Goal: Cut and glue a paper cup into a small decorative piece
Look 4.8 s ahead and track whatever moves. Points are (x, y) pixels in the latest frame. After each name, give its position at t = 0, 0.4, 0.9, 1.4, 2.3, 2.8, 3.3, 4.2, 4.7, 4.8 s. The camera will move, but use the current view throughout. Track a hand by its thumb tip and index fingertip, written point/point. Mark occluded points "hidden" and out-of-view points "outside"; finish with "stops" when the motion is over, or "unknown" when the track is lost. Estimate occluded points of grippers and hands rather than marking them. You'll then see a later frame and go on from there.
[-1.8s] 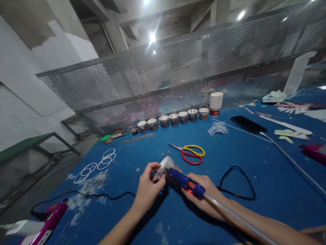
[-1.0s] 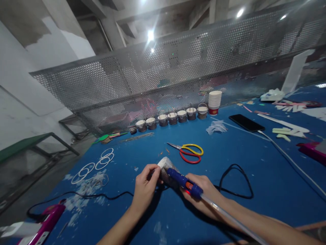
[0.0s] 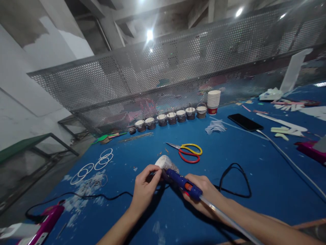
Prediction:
blue hot glue gun: (183, 183) (184, 183) (186, 180) (186, 182) (187, 187) (192, 171) (175, 158) (179, 159) (182, 159) (182, 159)
left hand: (160, 172)/(161, 173) (162, 173)/(163, 176) (163, 173)/(165, 176) (158, 170)/(162, 174) (164, 167)/(166, 170) (162, 168)/(162, 173) (166, 174)/(165, 182) (170, 178)/(170, 177) (164, 170)/(166, 176) (163, 170)/(163, 178)
right hand: (186, 190)/(187, 192) (185, 189)/(186, 192) (185, 185)/(188, 190) (187, 188)/(189, 192) (189, 194)/(187, 195) (186, 177)/(190, 181) (166, 172)/(171, 164) (173, 170)/(175, 167) (174, 168)/(177, 166) (175, 167)/(178, 166)

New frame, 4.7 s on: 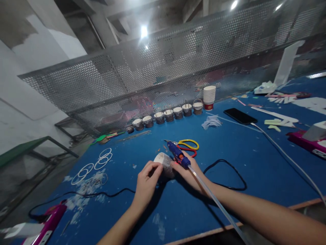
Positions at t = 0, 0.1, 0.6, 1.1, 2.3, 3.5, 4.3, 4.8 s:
paper cup with lace trim: (165, 165) (164, 166) (156, 160) (159, 161) (159, 161) (163, 168) (161, 157) (165, 158)
blue hot glue gun: (178, 154) (179, 154) (188, 150) (195, 157) (197, 166) (190, 182) (179, 158) (181, 155)
left hand: (161, 166)/(163, 172) (160, 166)/(161, 173) (158, 163)/(156, 164) (149, 163)/(156, 159) (147, 165)/(156, 163) (159, 166)/(159, 171) (166, 165)/(167, 168) (164, 164)/(168, 169)
right hand: (172, 163)/(174, 162) (172, 162)/(175, 162) (179, 157)/(182, 165) (188, 164)/(190, 172) (203, 177)/(204, 184) (189, 189)/(194, 192) (170, 165)/(171, 163) (173, 162)/(176, 162)

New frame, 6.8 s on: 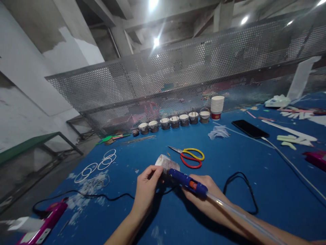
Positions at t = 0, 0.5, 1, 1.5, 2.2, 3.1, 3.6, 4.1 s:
blue hot glue gun: (187, 182) (188, 185) (188, 183) (188, 184) (188, 185) (180, 161) (179, 167) (181, 168)
left hand: (162, 167)/(164, 174) (161, 167)/(163, 173) (162, 168)/(163, 173) (162, 168)/(163, 173) (162, 168)/(163, 172) (166, 171)/(167, 176) stops
right hand: (185, 188)/(193, 196) (187, 190)/(193, 198) (187, 190)/(194, 197) (187, 191)/(194, 198) (187, 191)/(195, 198) (171, 170)/(176, 166) (172, 175)/(176, 172) (175, 175)/(178, 172)

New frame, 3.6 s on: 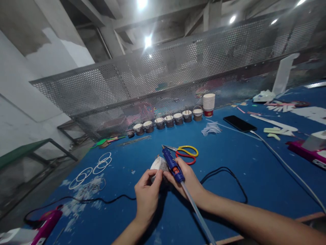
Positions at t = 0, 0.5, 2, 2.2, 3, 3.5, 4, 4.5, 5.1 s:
paper cup with lace trim: (160, 168) (164, 171) (163, 170) (162, 169) (165, 165) (165, 162) (164, 160) (160, 161) (163, 162)
blue hot glue gun: (173, 165) (175, 165) (179, 164) (175, 170) (184, 156) (188, 153) (189, 152) (190, 175) (182, 180)
left hand: (162, 171)/(162, 175) (161, 170)/(163, 175) (166, 171)/(166, 171) (168, 171)/(167, 173) (157, 166)/(159, 163) (161, 169)/(163, 158) (161, 165)/(159, 159) (158, 167)/(152, 162) (158, 168)/(155, 167)
right hand: (166, 173)/(171, 170) (170, 173)/(173, 170) (173, 171)/(173, 168) (172, 177)/(171, 175) (176, 163)/(176, 158) (176, 161)/(175, 155) (178, 158)/(178, 154) (178, 183)/(182, 187) (173, 187)/(179, 191)

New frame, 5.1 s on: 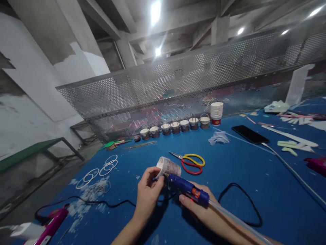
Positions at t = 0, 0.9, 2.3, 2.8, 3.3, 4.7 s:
paper cup with lace trim: (169, 169) (168, 169) (169, 169) (169, 169) (168, 175) (173, 179)
blue hot glue gun: (188, 189) (189, 191) (188, 193) (189, 194) (195, 187) (184, 166)
left hand: (164, 175)/(161, 173) (165, 177)/(162, 173) (162, 176)/(163, 173) (164, 173)/(163, 175) (164, 174)/(163, 177) (167, 188)/(173, 181)
right hand: (179, 197)/(185, 201) (181, 195)/(190, 204) (183, 198)/(190, 206) (183, 199)/(191, 207) (186, 190)/(194, 200) (176, 176)/(180, 174)

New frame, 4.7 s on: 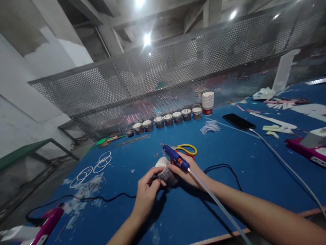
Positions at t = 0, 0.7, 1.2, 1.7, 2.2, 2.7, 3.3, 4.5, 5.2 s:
paper cup with lace trim: (165, 170) (171, 174) (171, 174) (170, 173) (168, 168) (167, 167) (166, 166) stops
blue hot glue gun: (176, 157) (193, 159) (192, 181) (189, 184) (189, 185) (189, 187) (190, 186) (189, 187) (182, 160)
left hand: (160, 179)/(166, 172) (167, 172)/(165, 166) (164, 170)/(164, 171) (163, 173)/(164, 176) (164, 176)/(165, 178) (163, 176)/(165, 178) (163, 176)/(164, 178) (162, 177)/(164, 177) (164, 175)/(163, 179)
right hand: (169, 167)/(172, 165) (184, 166)/(186, 177) (186, 188)/(193, 195) (183, 189)/(192, 197) (184, 191)/(192, 199) (184, 190)/(192, 199) (184, 190)/(193, 198) (184, 191)/(193, 199) (171, 168)/(173, 159)

